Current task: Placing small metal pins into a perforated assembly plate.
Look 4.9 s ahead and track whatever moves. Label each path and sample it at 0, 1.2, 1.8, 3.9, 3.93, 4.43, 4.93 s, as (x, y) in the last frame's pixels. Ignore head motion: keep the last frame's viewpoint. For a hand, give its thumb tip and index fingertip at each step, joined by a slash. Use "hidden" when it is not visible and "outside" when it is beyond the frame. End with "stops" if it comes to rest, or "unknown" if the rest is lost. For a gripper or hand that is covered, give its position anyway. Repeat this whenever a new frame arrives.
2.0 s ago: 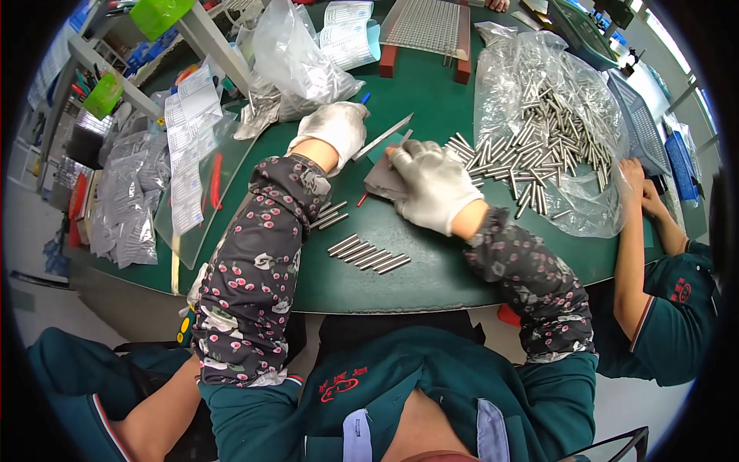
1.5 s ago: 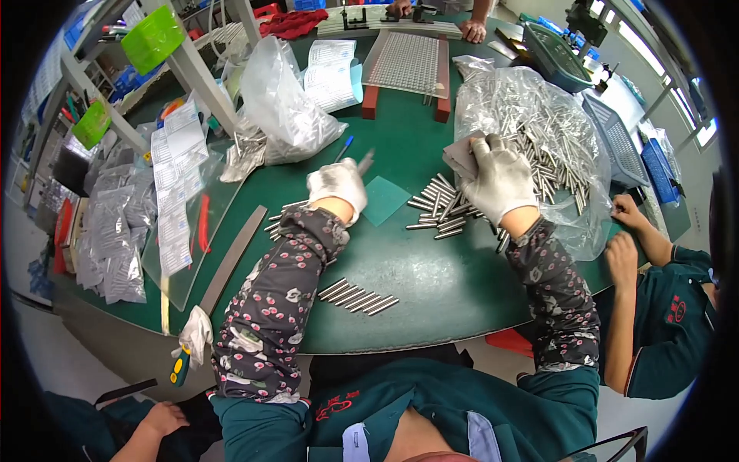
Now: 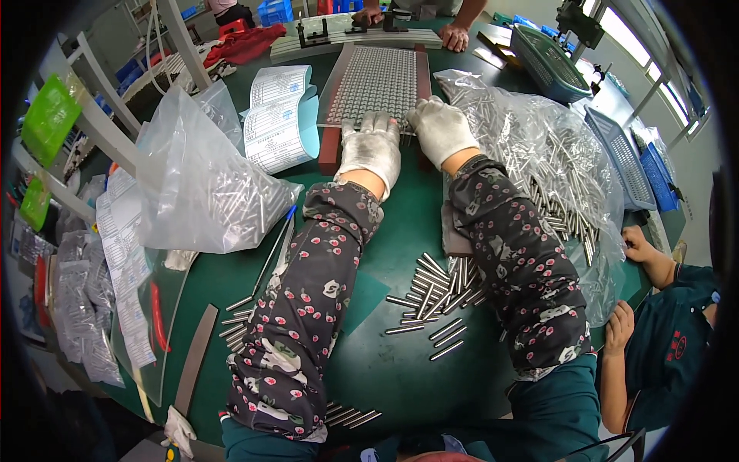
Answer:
clear perforated plate: (376, 87) (379, 90) (374, 90) (381, 117) (380, 120) (371, 152) (369, 153)
red-brown support bar: (336, 107) (336, 107) (336, 107) (335, 118) (333, 120) (321, 155) (321, 156)
red-brown support bar: (424, 90) (424, 90) (424, 90) (436, 125) (437, 128) (429, 174) (417, 157)
small metal pin: (412, 119) (439, 96) (413, 116) hidden hidden hidden hidden
left hand: (383, 146)/(389, 120) (388, 154)/(392, 121) (387, 154)/(393, 122) (336, 190)/(325, 154) (334, 194)/(323, 157) (332, 251)/(312, 205) (337, 258)/(311, 210)
right hand: (424, 123)/(420, 120) (437, 81)/(430, 83) (423, 116)/(413, 113) (433, 190)/(431, 152) (433, 194)/(430, 155) (433, 235)/(431, 187) (433, 228)/(437, 182)

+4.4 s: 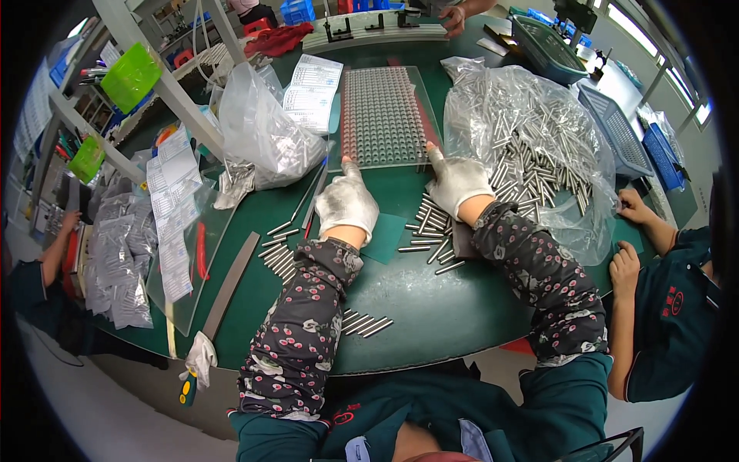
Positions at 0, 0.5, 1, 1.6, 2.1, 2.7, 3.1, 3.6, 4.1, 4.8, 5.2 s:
red-brown support bar: (348, 121) (348, 122) (349, 124) (339, 125) (338, 125) (339, 124) (339, 124) (338, 128) (333, 151) stops
few small metal pins: hidden hidden hidden hidden hidden hidden hidden hidden hidden (382, 313) (424, 227)
left hand: (356, 195)/(341, 161) (359, 202)/(340, 165) (358, 199)/(339, 163) (346, 197)/(320, 160) (344, 196)/(327, 161) (344, 196)/(332, 162) (343, 194)/(328, 156) (344, 196)/(326, 161) (340, 188)/(319, 155) (359, 332)/(356, 316) (358, 335)/(355, 324)
right hand: (438, 183)/(435, 147) (438, 180)/(440, 144) (435, 179)/(442, 141) (436, 178)/(442, 142) (435, 178)/(443, 144) (438, 174)/(449, 145) (436, 148)/(439, 141) (440, 148)/(434, 138) (430, 216)/(423, 188) (398, 323)/(397, 313) (438, 229)/(436, 225)

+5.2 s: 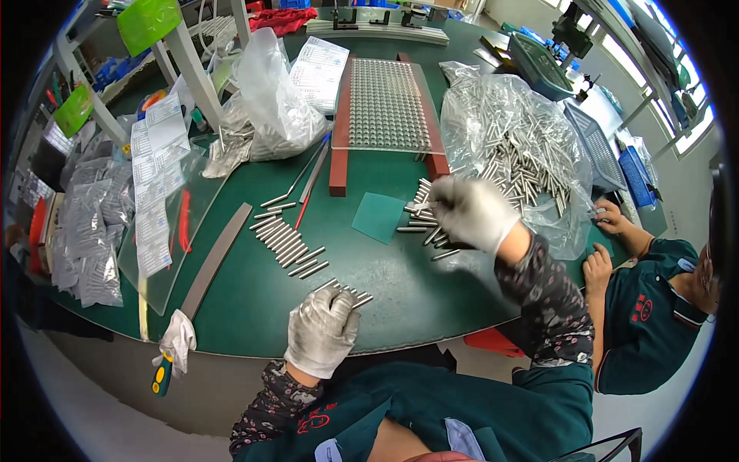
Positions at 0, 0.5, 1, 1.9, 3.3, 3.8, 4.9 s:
few small metal pins: (425, 206) (424, 136) (413, 133) (433, 126) (420, 155) hidden hidden
few small metal pins: hidden hidden hidden hidden hidden (344, 289) (438, 122)
left hand: (352, 312)/(350, 300) (353, 320)/(350, 304) (352, 319)/(349, 303) (352, 320)/(348, 305) (354, 319)/(349, 304) (321, 295)/(324, 277) (316, 297)/(320, 277)
right hand: (440, 207)/(438, 204) (440, 129)/(432, 129) (426, 128)/(424, 123) (446, 127)/(441, 126) (460, 157)/(447, 143) (364, 296)/(357, 281) (451, 121)/(442, 118)

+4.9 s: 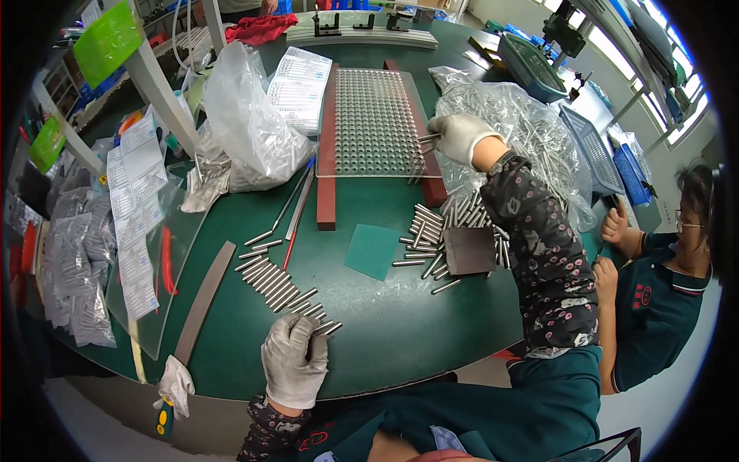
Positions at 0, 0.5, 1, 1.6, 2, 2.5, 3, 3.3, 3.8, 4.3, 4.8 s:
few small metal pins: (428, 140) (408, 146) (417, 134) (410, 147) (409, 149) (412, 130) (415, 146) (414, 145) (403, 146) hidden hidden
right hand: (442, 139)/(432, 134) (426, 151)/(415, 144) (426, 142)/(423, 130) (421, 146)/(414, 143) (423, 150)/(414, 145) (419, 136)/(410, 130) (422, 148)/(417, 143) (429, 141)/(424, 141) (418, 148)/(416, 146) (373, 155)/(382, 123) (403, 125)/(407, 93)

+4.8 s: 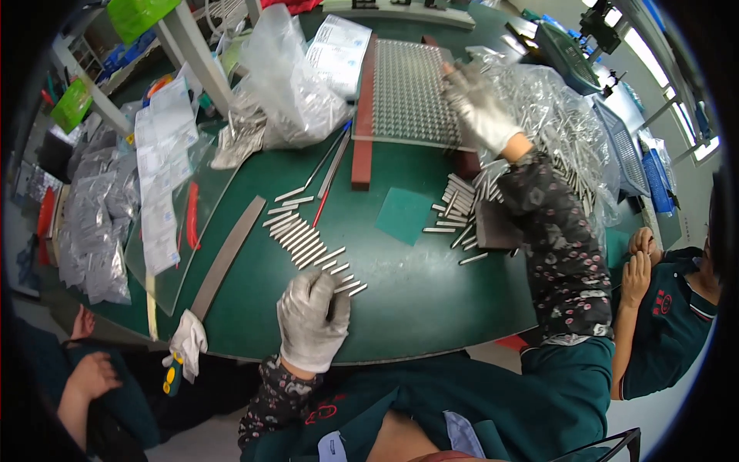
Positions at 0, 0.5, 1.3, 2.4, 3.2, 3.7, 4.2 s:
bunch of metal pins: (343, 278) (340, 271) (376, 241) (370, 226) stops
small metal pin: hidden hidden (402, 243) (441, 138) hidden hidden hidden
small metal pin: hidden hidden hidden hidden (387, 219) (451, 128) (443, 131)
left hand: (345, 298)/(335, 279) (338, 282)/(326, 260) (384, 250)/(386, 235) (386, 235)/(385, 226) (390, 238)/(393, 222) stops
right hand: (443, 94)/(447, 65) (419, 295)/(412, 253) (408, 229)/(404, 224) (443, 130)/(444, 128) (395, 223)/(389, 207) (453, 116)/(452, 108) (447, 124)/(443, 117)

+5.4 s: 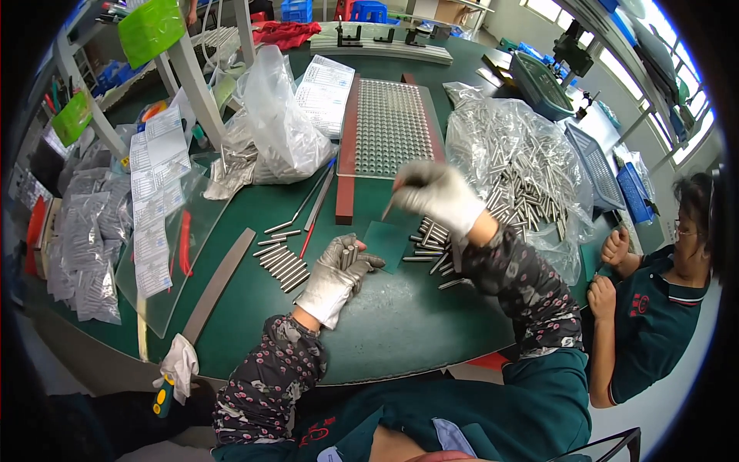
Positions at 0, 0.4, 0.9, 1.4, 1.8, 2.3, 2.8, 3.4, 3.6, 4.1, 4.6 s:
small metal pin: (387, 209) (430, 161) (424, 175) hidden hidden hidden hidden hidden hidden hidden hidden
few small metal pins: hidden hidden hidden (353, 253) (431, 138) (423, 147) (421, 147) (429, 143) (423, 147) (431, 148) (432, 150)
left hand: (372, 262)/(364, 248) (373, 257)/(368, 248) (372, 258)/(370, 242) (380, 270)/(373, 236) (372, 265)/(356, 221) (369, 268)/(360, 226) stops
right hand: (402, 198)/(399, 191) (430, 145)/(431, 139) (429, 166)/(425, 156) (362, 260)/(362, 247) (433, 129)/(437, 123) (423, 141)/(430, 135) (420, 141)/(426, 134) (429, 136)/(433, 128) (426, 139)/(428, 133) (436, 138)/(438, 131) (431, 145)/(434, 139)

